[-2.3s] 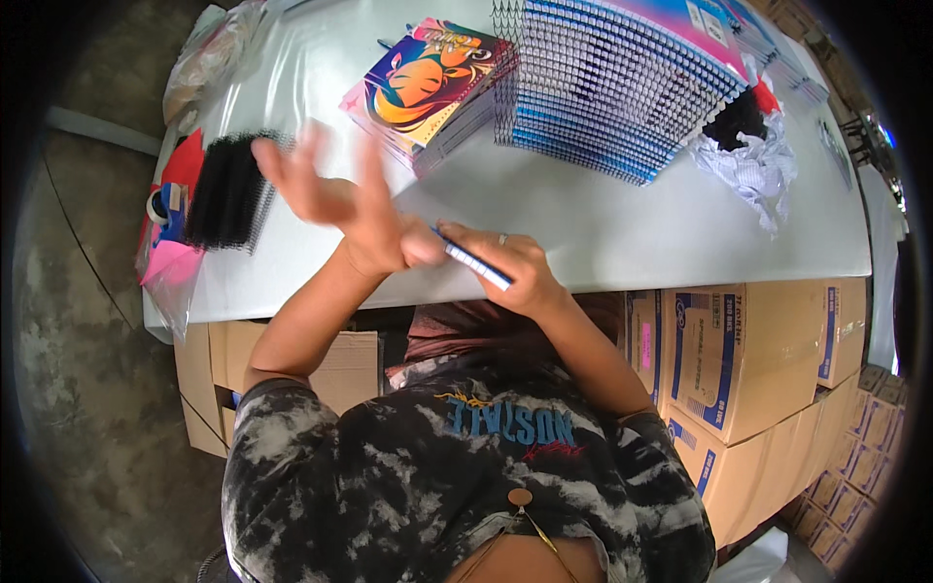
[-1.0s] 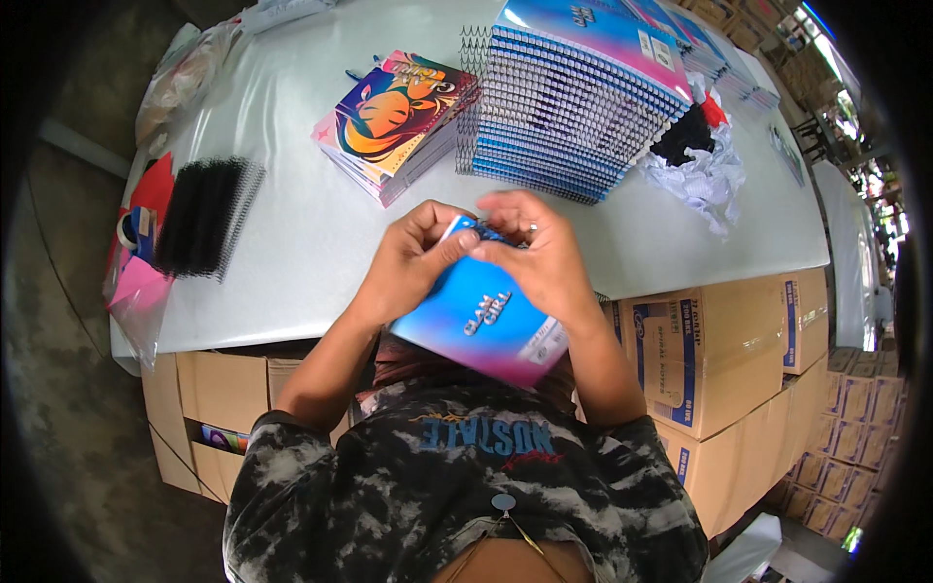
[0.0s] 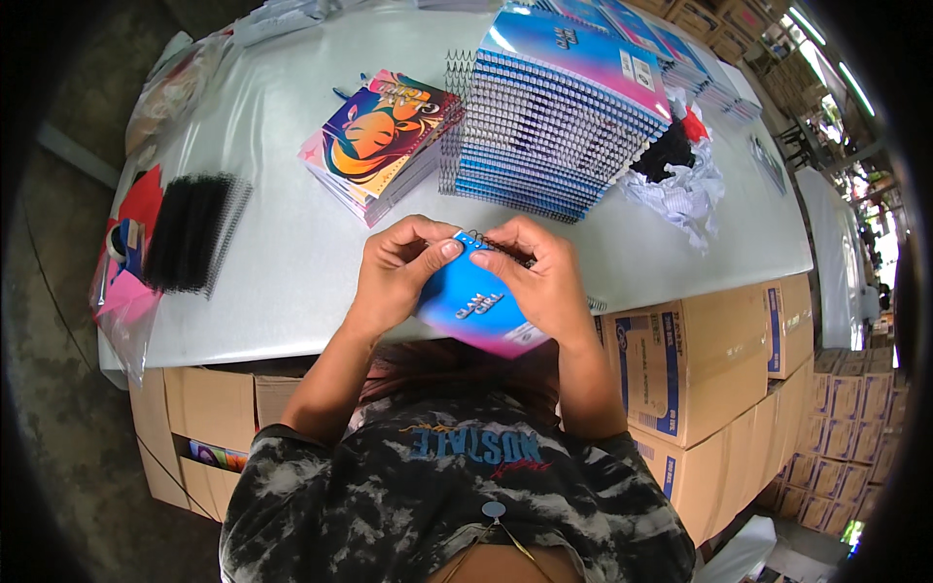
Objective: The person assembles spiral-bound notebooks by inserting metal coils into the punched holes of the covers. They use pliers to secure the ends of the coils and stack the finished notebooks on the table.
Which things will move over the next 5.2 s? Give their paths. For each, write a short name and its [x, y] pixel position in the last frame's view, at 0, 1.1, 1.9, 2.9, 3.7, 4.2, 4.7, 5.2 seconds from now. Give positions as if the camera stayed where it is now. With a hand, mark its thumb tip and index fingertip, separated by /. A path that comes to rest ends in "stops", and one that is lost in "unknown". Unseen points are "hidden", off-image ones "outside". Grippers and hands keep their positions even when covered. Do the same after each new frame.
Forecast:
Glam Girl notebook: [488, 299] [643, 13] [581, 48] stops
Glam Girl notebook: [382, 131] [382, 131] [382, 131] [434, 273] [428, 263] [427, 261] [437, 245] [454, 244]
black metal spiral coil: hidden hidden hidden hidden hidden [224, 233] [256, 235] [339, 199]
black metal spiral coil: [513, 255] [609, 66] [559, 71] stops
left hand: [453, 248]/[458, 238] outside [444, 73]/[419, 59] [362, 278]/[368, 259] [229, 255]/[216, 262] [221, 258]/[209, 259] [236, 227]/[242, 212] [347, 223]/[349, 235]
right hand: [479, 248]/[478, 238] [720, 106]/[729, 100] [664, 141]/[691, 128] [471, 283]/[461, 257] [478, 275]/[466, 254] [477, 273]/[466, 252] [490, 254]/[484, 234] [500, 254]/[496, 233]

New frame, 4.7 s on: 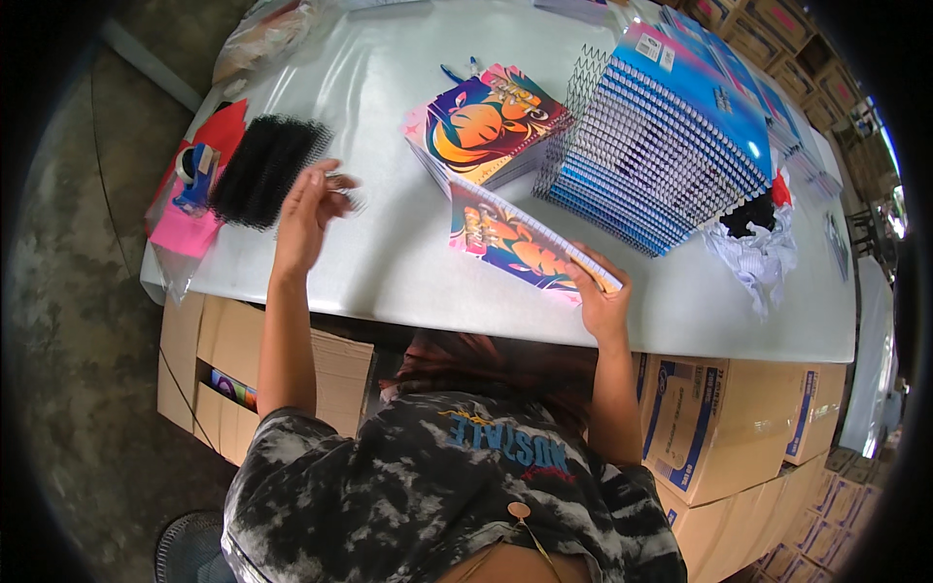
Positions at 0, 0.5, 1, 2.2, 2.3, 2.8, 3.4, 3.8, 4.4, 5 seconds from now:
Glam Girl notebook: [522, 245] [540, 250] [542, 251] [521, 270] [517, 268] [489, 276] [475, 287] [482, 269] [484, 272] [494, 272]
black metal spiral coil: [338, 189] [435, 175] [438, 177] [439, 212] [434, 208] [373, 188] [372, 213] [371, 190] [364, 194] [387, 193]
left hand: [320, 178]/[328, 164] [439, 201]/[436, 213] [445, 194]/[442, 224] [429, 216]/[438, 200] [431, 220]/[437, 201] [451, 291]/[402, 193] [423, 287]/[350, 207] [407, 218]/[421, 181] [415, 231]/[414, 215] [436, 291]/[418, 202]
right hand: [569, 267]/[568, 246] [579, 270]/[581, 248] [578, 273]/[579, 252] [550, 293]/[545, 267] [551, 294]/[544, 269] [533, 297]/[524, 274] [511, 297]/[502, 276] [529, 292]/[521, 270] stops

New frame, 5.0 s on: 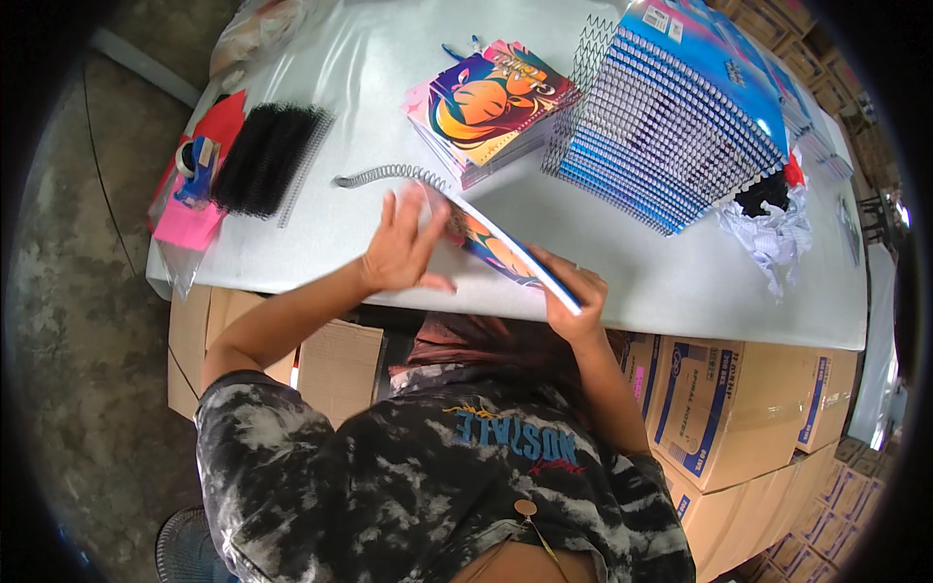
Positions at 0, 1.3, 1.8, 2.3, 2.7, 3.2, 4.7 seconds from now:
Glam Girl notebook: [507, 251] [489, 268] [494, 270] [491, 283] [474, 226] [571, 303] [730, 62]
black metal spiral coil: [394, 172] [405, 200] [408, 193] [451, 234] [451, 197] [605, 257] [689, 72]
left hand: [447, 271]/[426, 180] [461, 329]/[437, 243] [486, 336]/[475, 241] [504, 325]/[470, 223] [528, 341]/[528, 252] [547, 242]/[555, 226] outside
right hand: [543, 272]/[535, 248] [516, 281]/[513, 254] [507, 281]/[501, 252] [501, 283]/[494, 253] [498, 291]/[503, 252] [570, 244]/[585, 219] [812, 133]/[803, 118]

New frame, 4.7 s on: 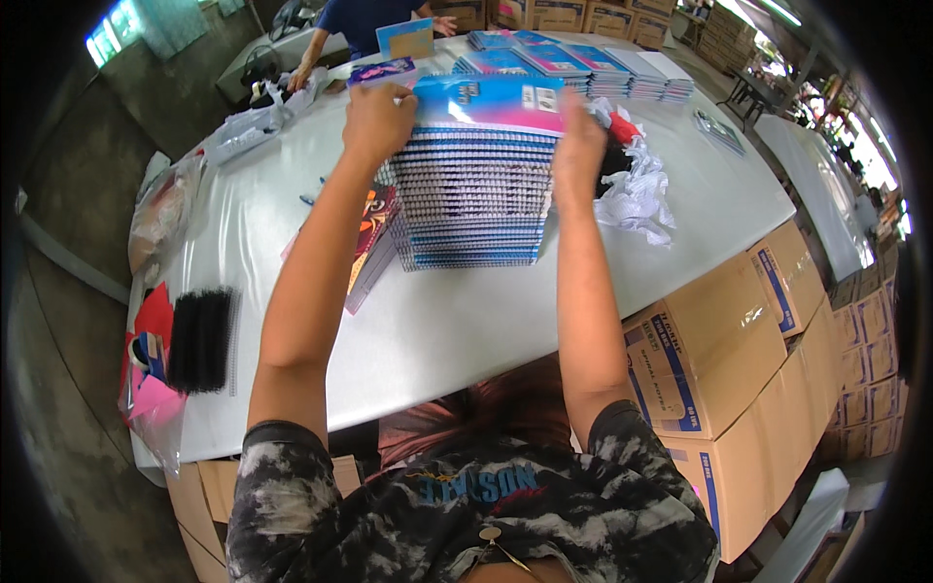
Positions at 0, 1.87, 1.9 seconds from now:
Glam Girl notebook: [485, 102] [464, 109] [464, 109]
Glam Girl notebook: [367, 222] [345, 271] [346, 272]
left hand: [409, 85]/[394, 79] [363, 327]/[359, 298] [363, 326]/[358, 298]
right hand: [589, 99]/[586, 91] outside [561, 579]/outside

